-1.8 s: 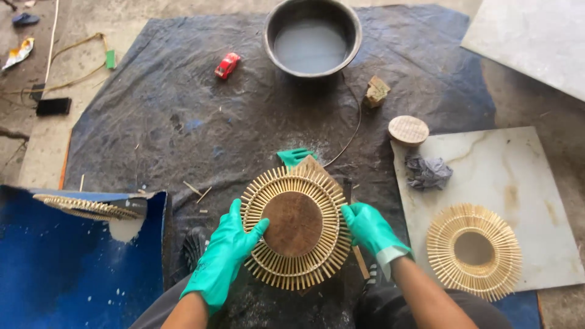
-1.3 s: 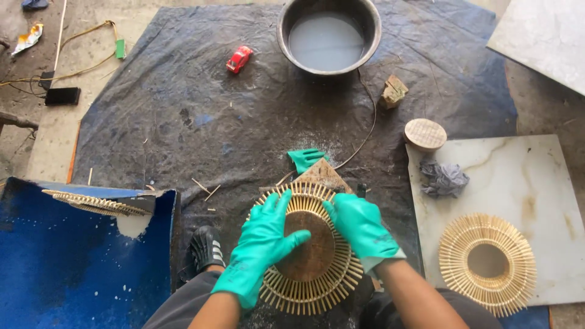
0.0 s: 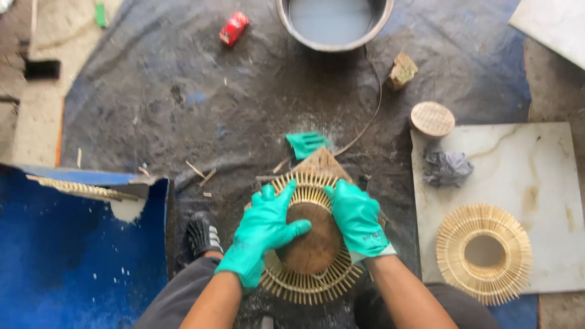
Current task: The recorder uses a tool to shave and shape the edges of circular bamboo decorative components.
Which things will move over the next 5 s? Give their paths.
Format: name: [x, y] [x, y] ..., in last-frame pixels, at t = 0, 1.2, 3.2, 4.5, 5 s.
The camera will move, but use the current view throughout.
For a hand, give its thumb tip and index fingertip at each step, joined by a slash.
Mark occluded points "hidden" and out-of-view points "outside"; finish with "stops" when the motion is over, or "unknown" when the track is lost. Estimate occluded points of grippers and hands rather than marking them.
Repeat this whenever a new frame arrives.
bamboo spoked ring with dark wooden center disc: [307, 238] [308, 240] [315, 265] [309, 245] [310, 244]
long dark metal knife: [365, 196] [361, 231] [392, 225] [407, 253] outside
flat bamboo stick: hidden hidden [341, 252] [375, 244] outside
left hand: [306, 229]/[291, 181] [309, 257]/[274, 210] [308, 246]/[306, 247] [324, 271]/[302, 222] [330, 268]/[300, 218]
right hand: [326, 190]/[342, 197] [355, 237]/[376, 237] [416, 286]/[419, 268] [393, 264]/[400, 260] outside

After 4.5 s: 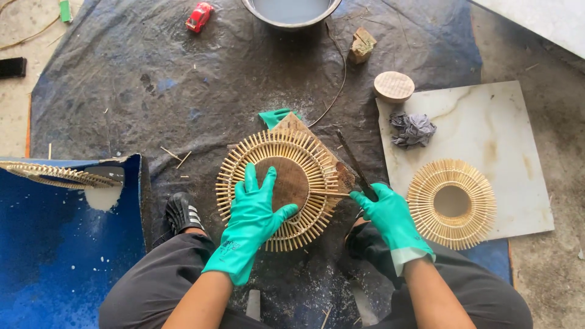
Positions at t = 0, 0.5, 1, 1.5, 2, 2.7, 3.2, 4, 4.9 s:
long dark metal knife: [363, 183] [349, 259] [346, 263] [338, 264] [367, 254] [374, 229] [342, 278] [360, 189] [351, 181]
flat bamboo stick: [343, 195] [342, 267] [333, 262] [326, 267] [346, 246] [353, 219] [328, 263] [346, 198] [341, 193]
left hand: [293, 210]/[269, 169] [298, 206]/[268, 167] [298, 207]/[269, 167] [292, 214]/[274, 168] [281, 218]/[282, 178] [297, 213]/[275, 170] [298, 213]/[274, 171] [293, 214]/[274, 170] [289, 211]/[273, 167]
right hand: [353, 195]/[360, 194] [356, 264]/[334, 269] [344, 261]/[323, 265] [347, 263]/[326, 267] [359, 242]/[346, 242] [365, 217]/[356, 227] [339, 271]/[319, 280] [347, 197]/[362, 195] [340, 192]/[355, 189]

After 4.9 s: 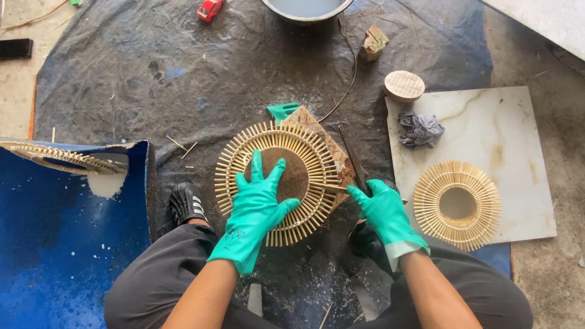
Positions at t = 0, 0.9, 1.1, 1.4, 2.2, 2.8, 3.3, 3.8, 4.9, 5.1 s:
long dark metal knife: [360, 179] [404, 185] [420, 225] [413, 237] [407, 193] [381, 191] [397, 220] [351, 253] [346, 245] [370, 241]
flat bamboo stick: [349, 190] [371, 180] [340, 208] [333, 223] [354, 194] [350, 192] [368, 211] [335, 253] [333, 259] [348, 241]
left hand: [296, 207]/[281, 161] [291, 200]/[281, 158] [290, 202]/[279, 159] [288, 203]/[282, 160] [289, 204]/[287, 167] [295, 204]/[285, 162] [292, 207]/[289, 164] [296, 207]/[290, 163] [290, 208]/[292, 170] [284, 211]/[292, 177]
right hand: [349, 190]/[363, 187] [382, 183]/[376, 177] [361, 210]/[351, 200] [352, 216]/[345, 206] [366, 197]/[365, 197] [360, 193]/[365, 199] [382, 217]/[375, 225] [341, 251]/[328, 253] [344, 242]/[324, 243] [360, 237]/[349, 231]

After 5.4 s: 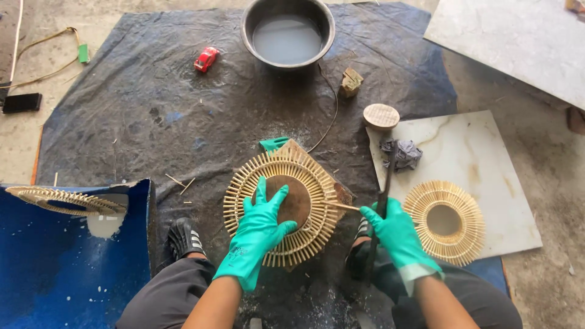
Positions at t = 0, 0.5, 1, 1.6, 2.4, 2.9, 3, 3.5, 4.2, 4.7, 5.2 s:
long dark metal knife: [381, 208] [376, 218] [347, 265] [388, 218] [366, 191] [356, 199] [358, 195] [368, 201] [398, 222] [398, 203] [358, 198]
flat bamboo stick: [358, 209] [357, 212] [332, 269] [361, 214] [351, 196] [346, 204] [346, 199] [344, 191] [329, 221] [346, 206] [340, 204]
left hand: [292, 230]/[285, 188] [292, 229]/[286, 188] [294, 223]/[285, 185] [282, 229]/[291, 200] [283, 231]/[277, 193] [284, 234]/[278, 191] [280, 237]/[279, 195] [284, 232]/[275, 189] [281, 231]/[278, 191] [275, 231]/[281, 194] [286, 229]/[278, 188]
right hand: [363, 210]/[375, 209] [362, 211]/[367, 217] [342, 273]/[328, 279] [374, 213]/[373, 214] [350, 194]/[359, 194] [341, 201]/[351, 202] [344, 198]/[354, 202] [352, 191]/[354, 191] [345, 216]/[341, 208] [358, 206]/[357, 200] [338, 202]/[346, 205]

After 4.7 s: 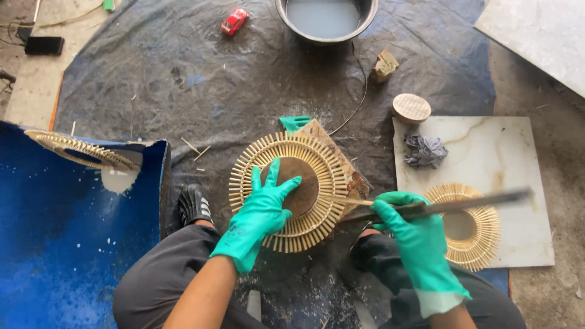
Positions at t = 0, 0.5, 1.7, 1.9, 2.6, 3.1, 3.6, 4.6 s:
long dark metal knife: [427, 209] [380, 194] [394, 196] [380, 195] [385, 203] [357, 250] [394, 218] [396, 208]
flat bamboo stick: [367, 203] [359, 199] [373, 196] [362, 198] [359, 205] [338, 254] [370, 208] [377, 200]
left hand: [287, 217]/[298, 179] [299, 217]/[296, 173] [301, 214]/[293, 171] [300, 214]/[296, 170] [302, 215]/[302, 175] [303, 214]/[303, 174] [300, 217]/[305, 178] [308, 207]/[301, 164]
right hand: [381, 205]/[380, 199] [357, 196]/[365, 201] [372, 192]/[381, 200] [359, 194]/[370, 202] [366, 201]/[377, 195] [343, 246]/[329, 244] [375, 211]/[386, 203] [381, 201]/[387, 199]

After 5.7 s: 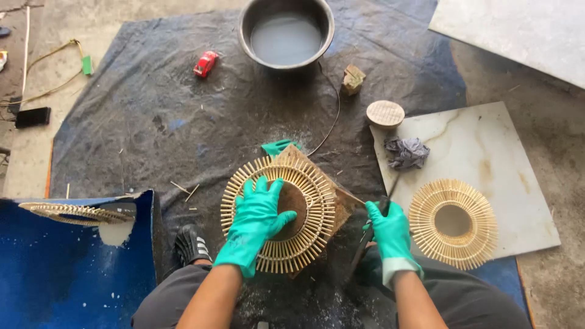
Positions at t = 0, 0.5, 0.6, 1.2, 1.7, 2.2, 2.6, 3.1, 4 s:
bamboo spoked ring with dark wooden center disc: [278, 213] [286, 223] [288, 223] [291, 216] [285, 207] [287, 212] [290, 210] [283, 211] [283, 208]
long dark metal knife: [378, 219] [338, 200] [338, 198] hidden hidden [329, 196] stops
flat bamboo stick: [361, 202] [355, 212] [354, 213] [348, 225] stops
left hand: [292, 217]/[280, 181] [302, 216]/[291, 184] [301, 213]/[285, 185] [286, 169]/[276, 166] [276, 160]/[267, 159] [298, 194]/[285, 157] [295, 193]/[275, 161] [282, 194]/[255, 165] [270, 208]/[237, 183]
right hand: [365, 206]/[371, 208] [343, 209]/[346, 199] [348, 206]/[348, 197] [295, 168]/[309, 171] [289, 153]/[301, 154] [312, 174]/[326, 182] [329, 154]/[340, 172] [320, 184]/[336, 186] [332, 185]/[348, 197]

